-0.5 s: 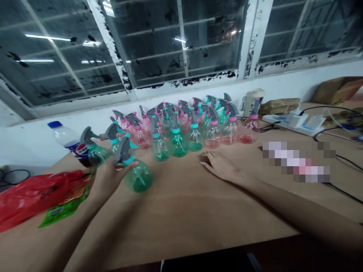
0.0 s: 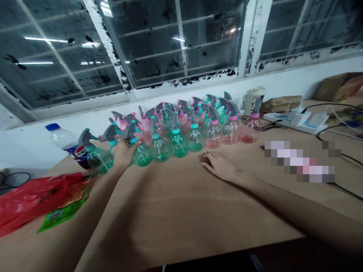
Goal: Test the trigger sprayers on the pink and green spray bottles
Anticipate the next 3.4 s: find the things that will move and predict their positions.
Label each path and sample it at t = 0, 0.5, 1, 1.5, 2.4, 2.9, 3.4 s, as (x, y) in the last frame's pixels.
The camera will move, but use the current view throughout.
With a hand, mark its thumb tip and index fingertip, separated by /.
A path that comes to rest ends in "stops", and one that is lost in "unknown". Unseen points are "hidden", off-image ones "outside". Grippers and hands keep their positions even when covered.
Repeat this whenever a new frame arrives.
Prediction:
green spray bottle: (159, 144) (159, 144) (159, 143) (171, 170) (205, 179) stops
left hand: (140, 142)/(132, 138) (137, 144)/(127, 139) (164, 141)/(152, 138) (176, 170)/(163, 160) (216, 160)/(217, 147) unknown

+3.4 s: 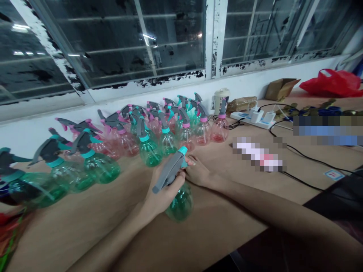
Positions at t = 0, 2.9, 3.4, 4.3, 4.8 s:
left hand: (183, 172)/(188, 163) (186, 173)/(191, 159) (189, 170)/(192, 159) (185, 170)/(185, 170) (186, 169)/(189, 173)

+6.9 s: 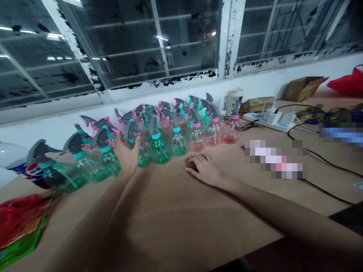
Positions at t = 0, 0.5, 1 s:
green spray bottle: (159, 145) (159, 145) (163, 152)
left hand: (139, 139)/(127, 132) (160, 153)/(149, 138) (167, 145)/(157, 149)

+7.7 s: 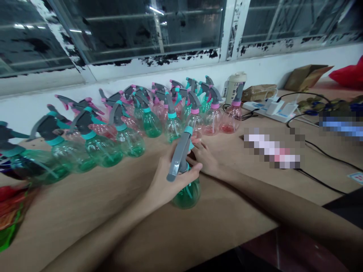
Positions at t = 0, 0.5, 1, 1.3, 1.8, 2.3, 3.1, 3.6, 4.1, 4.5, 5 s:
green spray bottle: (184, 184) (181, 187) (181, 188) (171, 174) (154, 140) (152, 133) (152, 129) stops
green spray bottle: (174, 125) (174, 125) (174, 125) (174, 125) (174, 125) (174, 125) (178, 123) (180, 131) (183, 148) (187, 176) (184, 174)
left hand: (199, 165)/(196, 140) (197, 161)/(195, 159) (194, 166)/(195, 145) (180, 153)/(173, 133) (158, 124)/(146, 112) (156, 113)/(146, 107) (179, 126)/(164, 110) (182, 127)/(169, 119) unknown
right hand: (185, 157)/(186, 154) (187, 157)/(186, 156) (186, 157)/(186, 153) (185, 157)/(186, 154) (184, 157)/(186, 155) (185, 157)/(186, 155) (186, 154)/(186, 152) (194, 141)/(196, 132) (193, 145)/(194, 137) (190, 147)/(190, 140) (189, 149)/(189, 145)

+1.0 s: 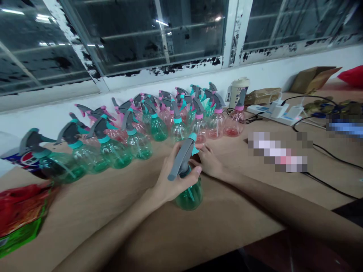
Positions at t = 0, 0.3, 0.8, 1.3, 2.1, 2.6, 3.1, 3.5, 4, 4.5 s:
green spray bottle: (187, 186) (178, 174) (162, 143) (159, 137) (161, 133) stops
green spray bottle: (179, 128) (179, 128) (179, 128) (179, 128) (184, 128) (186, 135) (189, 150) (193, 175) (190, 173) (189, 174)
left hand: (199, 167)/(200, 147) (186, 155)/(179, 137) (165, 128)/(154, 118) (164, 118)/(154, 113) (185, 130)/(170, 116) (187, 131)/(175, 124) unknown
right hand: (191, 159)/(191, 155) (190, 159)/(191, 157) (190, 159)/(191, 157) (190, 160)/(191, 158) (191, 157)/(192, 155) (199, 144)/(201, 135) (198, 147)/(199, 140) (195, 150)/(195, 144) (195, 152)/(195, 148) (193, 153)/(192, 147)

